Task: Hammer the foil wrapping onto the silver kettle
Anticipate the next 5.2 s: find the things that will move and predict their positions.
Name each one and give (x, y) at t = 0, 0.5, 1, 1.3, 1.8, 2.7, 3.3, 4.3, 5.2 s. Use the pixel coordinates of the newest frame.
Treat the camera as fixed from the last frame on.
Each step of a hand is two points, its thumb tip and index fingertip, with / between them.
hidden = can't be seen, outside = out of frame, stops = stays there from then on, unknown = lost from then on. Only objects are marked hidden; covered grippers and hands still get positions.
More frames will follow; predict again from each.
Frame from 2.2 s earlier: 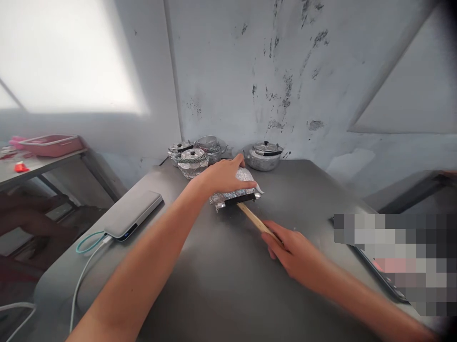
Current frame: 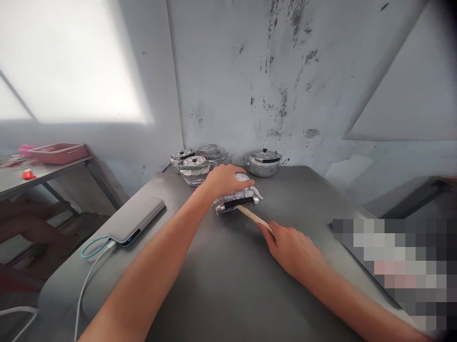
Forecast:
wooden-handled hammer: (259, 221) (259, 221) (260, 221) (264, 220) (260, 221) (259, 225) (256, 231) stops
left hand: (254, 183)/(246, 176) (255, 183)/(247, 176) (256, 184)/(247, 176) (255, 183)/(247, 176) (255, 183)/(247, 176) (257, 187)/(250, 180) (256, 184)/(248, 177) (259, 183)/(247, 176) (251, 206)/(251, 178)
right hand: (262, 225)/(273, 243) (263, 226)/(273, 243) (263, 227)/(272, 242) (264, 223)/(274, 239) (264, 226)/(272, 241) (261, 229)/(268, 245) (256, 233)/(262, 248) (255, 231)/(250, 245) (255, 232)/(259, 249)

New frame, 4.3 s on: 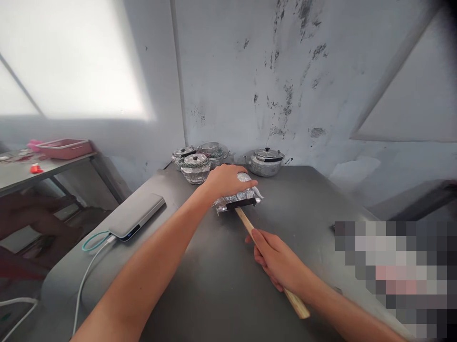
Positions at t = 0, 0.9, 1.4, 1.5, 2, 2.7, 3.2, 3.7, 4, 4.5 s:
left hand: (259, 182)/(247, 175) (249, 206)/(252, 178) (250, 210)/(255, 176) (249, 210)/(254, 176) (246, 206)/(252, 177) (246, 205)/(254, 174) (243, 205)/(249, 170) (252, 206)/(252, 169) (253, 206)/(246, 169) (251, 201)/(246, 167)
right hand: (253, 231)/(248, 244) (254, 232)/(257, 249) (253, 232)/(259, 251) (253, 233)/(258, 250) (252, 233)/(256, 251) (257, 230)/(259, 248) (255, 230)/(259, 247) (253, 229)/(259, 245) stops

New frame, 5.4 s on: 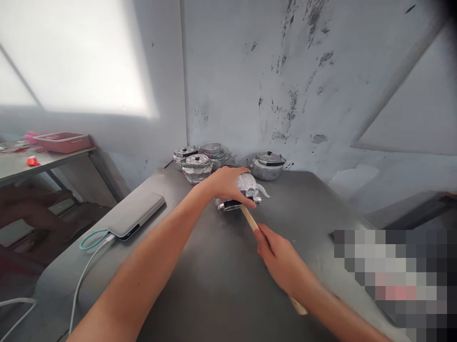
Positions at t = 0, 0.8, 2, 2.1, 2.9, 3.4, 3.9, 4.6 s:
left hand: (256, 207)/(251, 171) (257, 208)/(252, 171) (250, 208)/(252, 173) (250, 209)/(252, 173) (249, 208)/(252, 173) (250, 209)/(253, 173) (250, 208)/(250, 173) (243, 210)/(251, 172)

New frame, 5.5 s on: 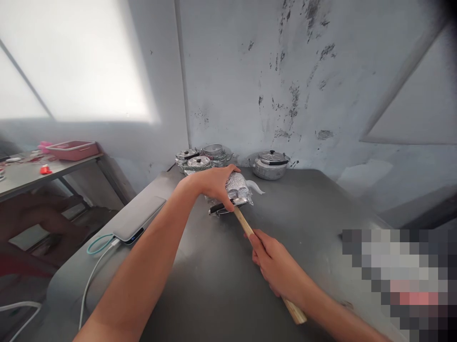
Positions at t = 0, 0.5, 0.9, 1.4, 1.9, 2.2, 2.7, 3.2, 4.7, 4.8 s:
foil-wrapped silver kettle: (232, 191) (231, 191) (232, 191) (233, 192) (235, 192) (236, 192) (239, 191) (248, 196) stops
wooden-handled hammer: (248, 231) (246, 229) (246, 232) (248, 231) (250, 229) (246, 231) (256, 229) (263, 229) stops
left hand: (233, 210)/(241, 171) (235, 210)/(239, 173) (240, 214)/(244, 173) (240, 212)/(245, 173) (254, 217)/(247, 175) (254, 215)/(248, 176) (261, 208)/(252, 173) (268, 212)/(267, 183) (271, 212)/(263, 176) (272, 211)/(263, 176)
right hand: (250, 234)/(252, 252) (250, 235)/(255, 253) (249, 237)/(253, 254) (250, 233)/(254, 250) (251, 233)/(253, 249) (248, 235)/(251, 252) (259, 233)/(263, 250) (267, 234)/(268, 248) (270, 236)/(258, 218) (269, 236)/(258, 218)

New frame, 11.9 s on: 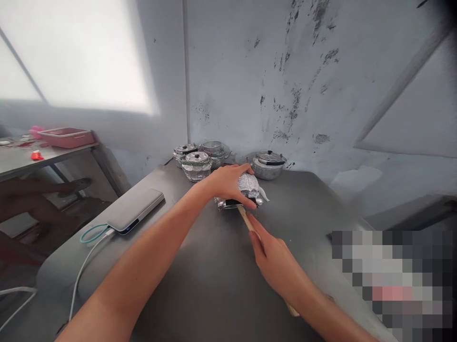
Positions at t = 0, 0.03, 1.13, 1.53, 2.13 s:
right hand: (253, 233)/(248, 214) (253, 233)/(248, 214) (251, 230)/(244, 233) (251, 229)/(255, 244) (252, 227)/(256, 243)

